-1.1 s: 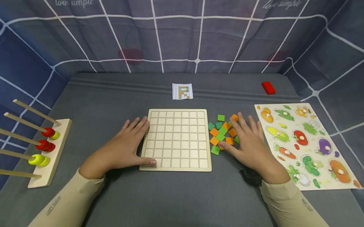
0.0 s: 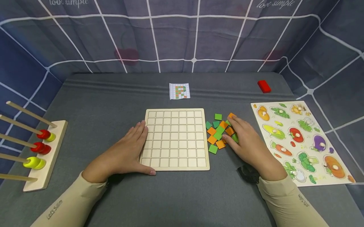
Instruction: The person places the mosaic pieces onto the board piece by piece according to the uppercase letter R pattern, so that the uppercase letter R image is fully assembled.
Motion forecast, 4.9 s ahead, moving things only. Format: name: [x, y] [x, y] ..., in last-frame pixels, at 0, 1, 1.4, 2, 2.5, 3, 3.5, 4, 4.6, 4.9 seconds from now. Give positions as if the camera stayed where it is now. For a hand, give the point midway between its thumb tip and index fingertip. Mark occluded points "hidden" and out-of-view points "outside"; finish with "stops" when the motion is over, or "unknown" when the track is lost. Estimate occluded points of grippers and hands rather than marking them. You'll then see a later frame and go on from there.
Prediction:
orange square mosaic tile: [230, 131] [230, 131] [229, 131] [230, 131] [229, 131] [229, 131] [229, 131] [229, 131] [224, 138] [216, 140]
right hand: [225, 128] [227, 132] [227, 133] [227, 133] [229, 131] [229, 130] [227, 132] [227, 132] [221, 140] [214, 141]

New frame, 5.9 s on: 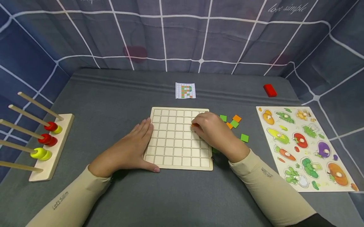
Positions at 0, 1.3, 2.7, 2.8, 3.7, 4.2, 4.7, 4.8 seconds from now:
orange square mosaic tile: [193, 125] [170, 120] stops
right hand: [192, 126] [168, 123] [190, 112] [194, 112] [212, 113] [215, 117] [221, 115] [222, 115]

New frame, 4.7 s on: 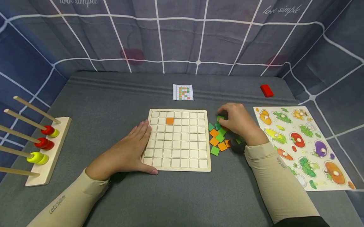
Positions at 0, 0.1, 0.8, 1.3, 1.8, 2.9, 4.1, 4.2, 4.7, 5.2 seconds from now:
light green square mosaic tile: [220, 119] [220, 119] [221, 119] [220, 118] [219, 117] [190, 116] [177, 121] stops
right hand: [219, 115] [220, 116] [220, 118] [219, 118] [218, 116] [188, 116] [174, 122] stops

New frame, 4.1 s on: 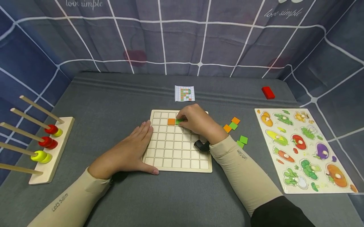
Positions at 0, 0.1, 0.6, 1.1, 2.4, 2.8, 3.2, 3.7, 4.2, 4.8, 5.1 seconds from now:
right hand: [176, 122] [176, 122] [176, 123] [177, 124] [199, 120] [212, 121] [223, 117] [231, 117] [234, 120] stops

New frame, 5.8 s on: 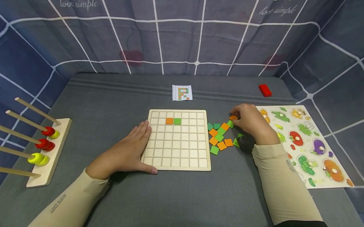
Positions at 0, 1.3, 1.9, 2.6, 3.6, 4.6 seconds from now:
orange square mosaic tile: [233, 117] [233, 116] [230, 114] [217, 117] [198, 120] [185, 121]
right hand: [233, 118] [232, 117] [229, 114] [217, 117] [196, 120] [183, 121]

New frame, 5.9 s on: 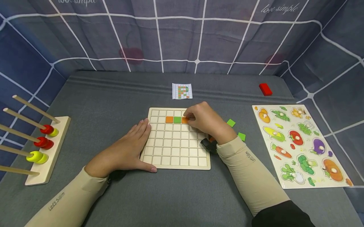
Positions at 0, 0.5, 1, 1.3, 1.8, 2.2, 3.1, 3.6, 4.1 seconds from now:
right hand: [185, 119] [196, 112] [206, 112] [209, 113] [211, 116] [212, 120] [214, 125] stops

